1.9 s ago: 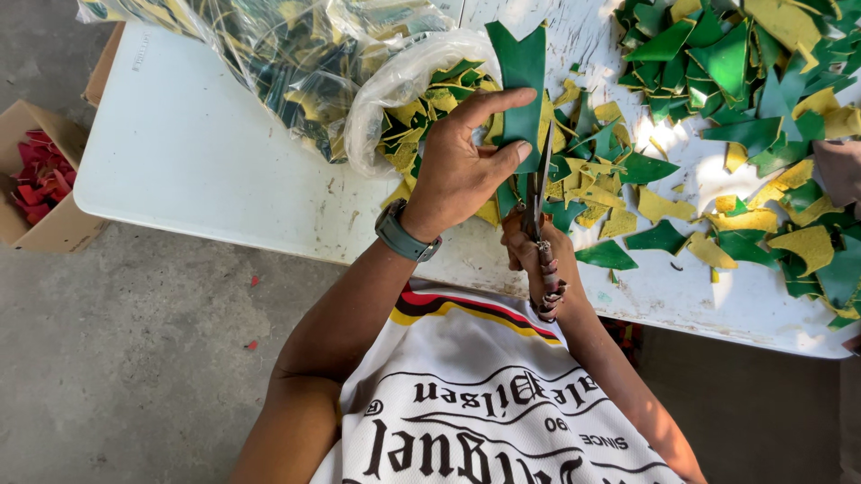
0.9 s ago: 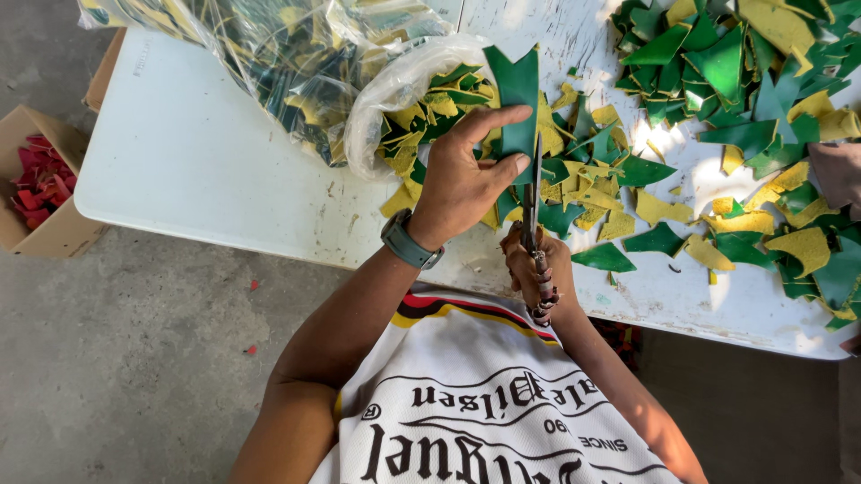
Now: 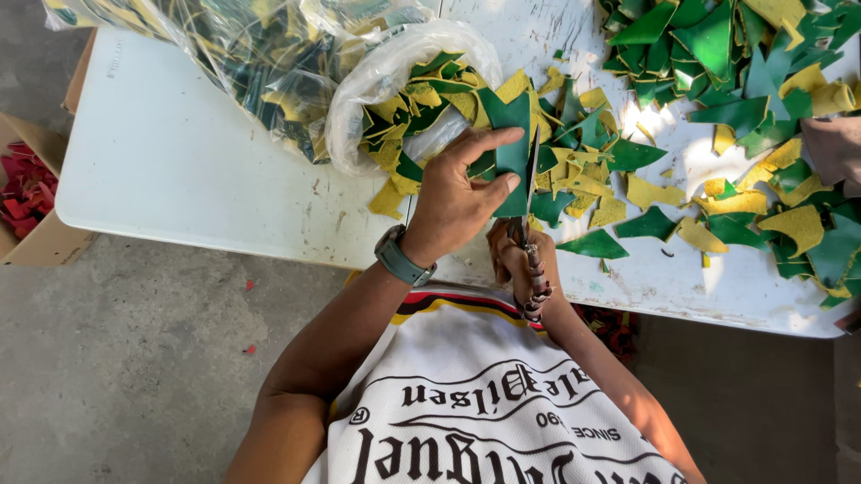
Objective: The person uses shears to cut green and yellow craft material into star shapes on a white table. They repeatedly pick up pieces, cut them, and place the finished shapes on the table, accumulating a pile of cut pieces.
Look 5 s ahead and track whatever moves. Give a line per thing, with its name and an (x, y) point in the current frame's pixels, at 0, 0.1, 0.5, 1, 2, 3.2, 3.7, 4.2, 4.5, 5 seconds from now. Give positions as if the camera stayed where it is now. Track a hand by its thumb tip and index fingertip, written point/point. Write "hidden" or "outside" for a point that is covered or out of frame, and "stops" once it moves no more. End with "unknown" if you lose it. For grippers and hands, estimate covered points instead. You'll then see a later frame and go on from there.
large metal shears with wrapped handles: (525, 226) (523, 226) (531, 231) (534, 233) (542, 219) (614, 242) (640, 249) (639, 241) (634, 246) (623, 251)
green strip with notched end: (510, 152) (508, 152) (514, 170) (510, 189) (518, 198) (574, 163) (710, 24) stops
left hand: (510, 178)/(517, 128) (511, 177)/(519, 128) (517, 193)/(524, 145) (514, 202)/(522, 156) (522, 201)/(533, 149) (576, 158)/(593, 132) (572, 200)/(580, 184) (409, 195)/(406, 180) (483, 139)/(472, 132) (502, 113)/(511, 110)
right hand: (504, 245)/(497, 250) (504, 249)/(497, 253) (505, 242)/(499, 250) (499, 237)/(501, 255) (508, 239)/(511, 226) (589, 254)/(582, 279) (616, 261)/(598, 278) (620, 251)/(604, 266) (617, 252)/(601, 269) (605, 257)/(589, 272)

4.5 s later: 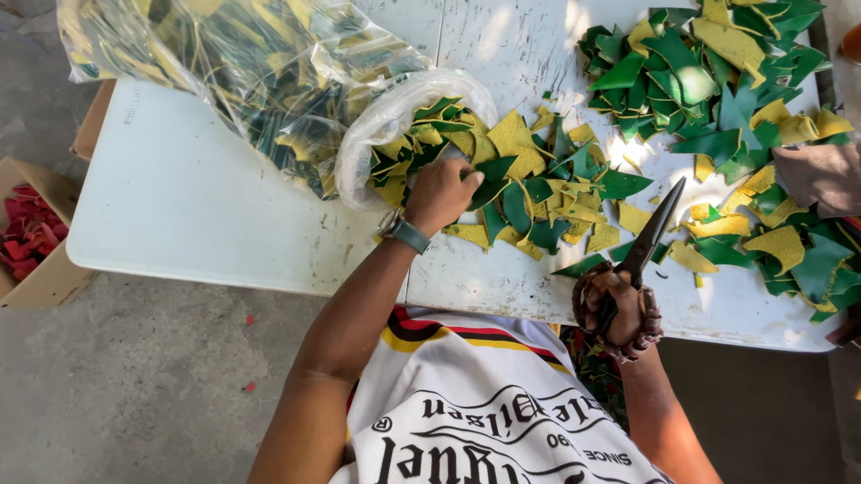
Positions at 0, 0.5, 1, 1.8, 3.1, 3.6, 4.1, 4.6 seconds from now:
large metal shears with wrapped handles: (630, 269) (619, 274) (623, 268) (625, 262) (622, 264) (624, 266) (519, 255) (516, 254)
green triangular piece: hidden hidden (474, 163) (460, 172) (458, 185) (456, 182) (472, 156) (490, 152)
left hand: (481, 173)/(470, 166) (497, 149)/(505, 145) (466, 178)/(468, 135) (431, 162)/(417, 112) (433, 179)/(423, 168) (460, 198)/(445, 180) (478, 192)/(476, 151) (498, 190)/(499, 146)
right hand: (613, 276)/(599, 292) (602, 280)/(588, 295) (602, 276)/(593, 293) (604, 271)/(602, 287) (601, 271)/(597, 286) (602, 273)/(596, 287) (505, 275)/(496, 278) (493, 260)/(489, 273)

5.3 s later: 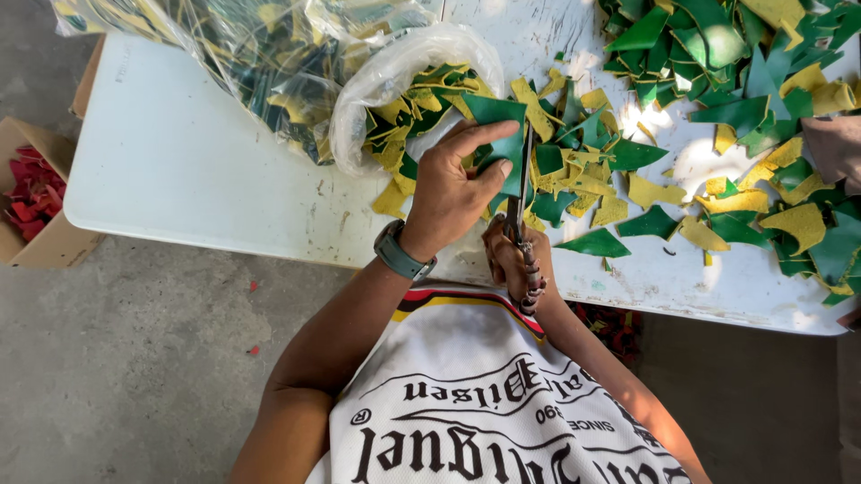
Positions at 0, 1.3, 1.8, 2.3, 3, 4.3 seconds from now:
large metal shears with wrapped handles: (521, 229) (521, 235) (527, 230) (538, 232) (611, 237) (643, 238)
green triangular piece: (502, 137) (494, 130) (508, 155) (514, 179) (548, 161) (712, 41)
left hand: (502, 169)/(512, 130) (508, 160)/(510, 113) (515, 183)/(521, 138) (522, 206)/(528, 166) (549, 155)/(568, 131) (489, 210)/(506, 195)
right hand: (498, 239)/(490, 246) (503, 252)/(496, 256) (508, 245)/(501, 250) (508, 236)/(508, 254) (586, 243)/(578, 265) (617, 246)/(609, 264)

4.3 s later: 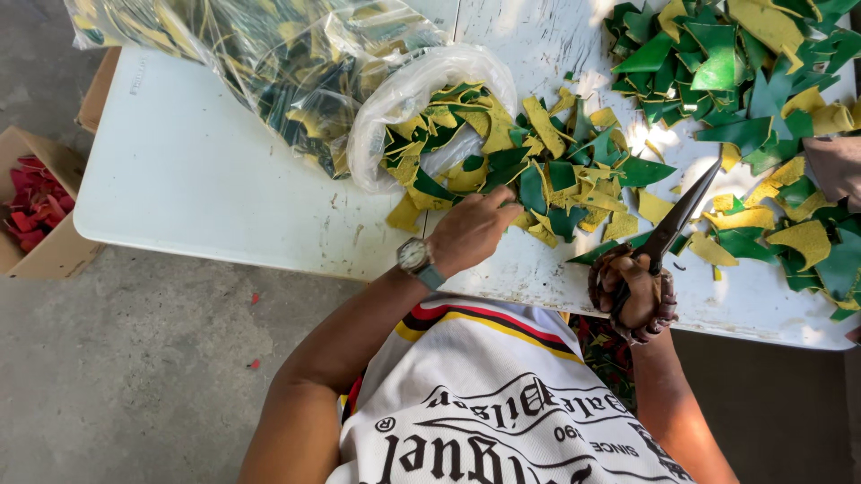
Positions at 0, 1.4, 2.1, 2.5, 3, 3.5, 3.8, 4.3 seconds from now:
large metal shears with wrapped handles: (651, 253) (632, 251) (631, 259) (635, 259) (642, 257) (643, 257) (620, 254) (600, 182)
long narrow green piece: hidden (510, 119) (521, 177) (510, 189) (510, 189) (510, 189) (510, 189) hidden
green pronged piece with yellow back: hidden hidden hidden hidden hidden hidden (458, 198) (532, 193)
clear plastic bag of green and yellow scraps: (296, 67) (296, 67) (296, 67) (296, 67) (303, 42) (288, 61) stops
left hand: (499, 223)/(516, 209) (478, 115)/(490, 109) (514, 182)/(515, 149) (431, 185)/(409, 136) (371, 165)/(344, 130) (421, 210)/(429, 200) (460, 187)/(438, 193) (518, 206)/(508, 185)
right hand: (626, 259)/(618, 277) (607, 260)/(599, 277) (606, 262)/(598, 282) (613, 265)/(603, 285) (617, 266)/(609, 284) (617, 266)/(609, 281) (578, 259)/(588, 271) (528, 209)/(534, 206)

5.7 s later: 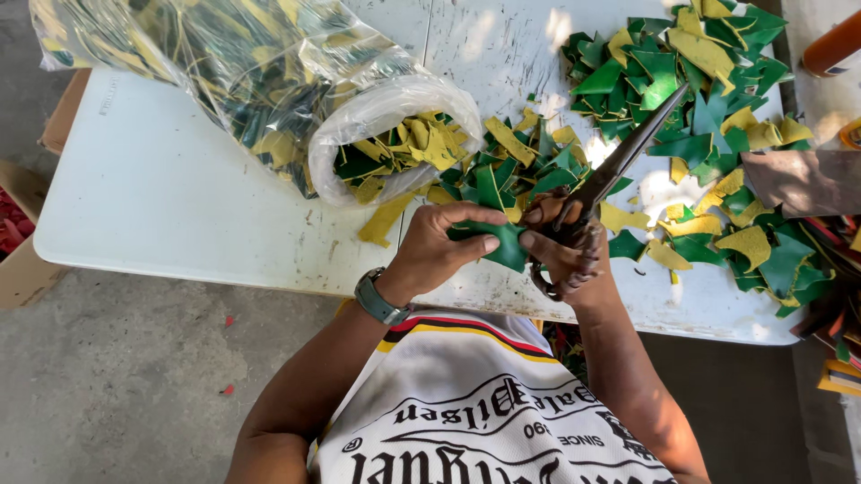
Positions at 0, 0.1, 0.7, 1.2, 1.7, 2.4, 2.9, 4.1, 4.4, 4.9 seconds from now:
large metal shears with wrapped handles: (584, 199) (581, 198) (583, 202) (562, 208) (550, 205) (569, 187) (564, 186) (520, 244) (518, 241) (530, 249)
green pronged piece with yellow back: (499, 242) (506, 245) (497, 211) (503, 209) (487, 197) (498, 221) (486, 228) (506, 187) (506, 192) (506, 175)
left hand: (490, 245)/(496, 224) (498, 245)/(506, 218) (485, 236)/(485, 181) (488, 226)/(496, 185) (493, 226)/(490, 181) (482, 234)/(493, 208) (480, 216)/(466, 169) (502, 192)/(490, 188) (498, 190)/(496, 185) (508, 185)/(495, 181)
right hand: (523, 239)/(537, 220) (526, 239)/(534, 220) (532, 218)/(541, 210) (514, 229)/(517, 218) (508, 218)/(514, 209) (517, 210)/(524, 200) (514, 210)/(521, 206) (498, 264)/(495, 265) (501, 268)/(494, 268) (514, 268)/(508, 272)

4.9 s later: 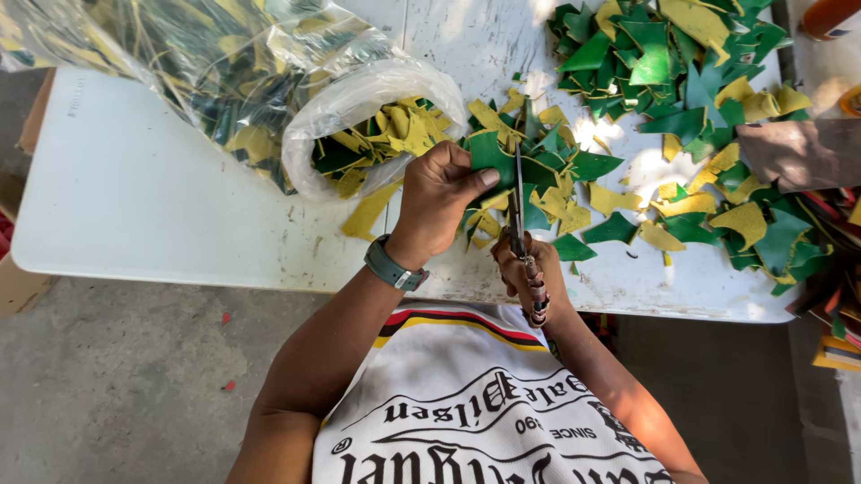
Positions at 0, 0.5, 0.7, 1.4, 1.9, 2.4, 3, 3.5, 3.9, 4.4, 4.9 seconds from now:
large metal shears with wrapped handles: (521, 237) (534, 239) (544, 230) (577, 185) (569, 198) (507, 231) (508, 229) (513, 229) stops
green pronged piece with yellow back: (491, 161) (514, 175) (499, 180) (496, 204) (453, 156) (461, 125) (480, 129) (490, 131) (495, 151) (498, 175) (499, 195)
left hand: (493, 172)/(480, 168) (514, 192)/(502, 184) (513, 201)/(502, 167) (504, 231)/(502, 169) (462, 172)/(458, 143) (464, 151)/(461, 94) (482, 149)/(490, 94) (490, 149)/(502, 92) (497, 168)/(505, 117) (501, 189)/(507, 141) (501, 208)/(508, 164)
right hand: (504, 257)/(499, 261) (516, 258)/(512, 269) (512, 250)/(513, 268) (562, 210)/(531, 211) (523, 225)/(531, 250) (492, 253)/(483, 248) (491, 248)/(484, 245) (500, 254)/(493, 258) (497, 249)/(492, 252) (491, 245)/(488, 252) (492, 244)/(490, 258)

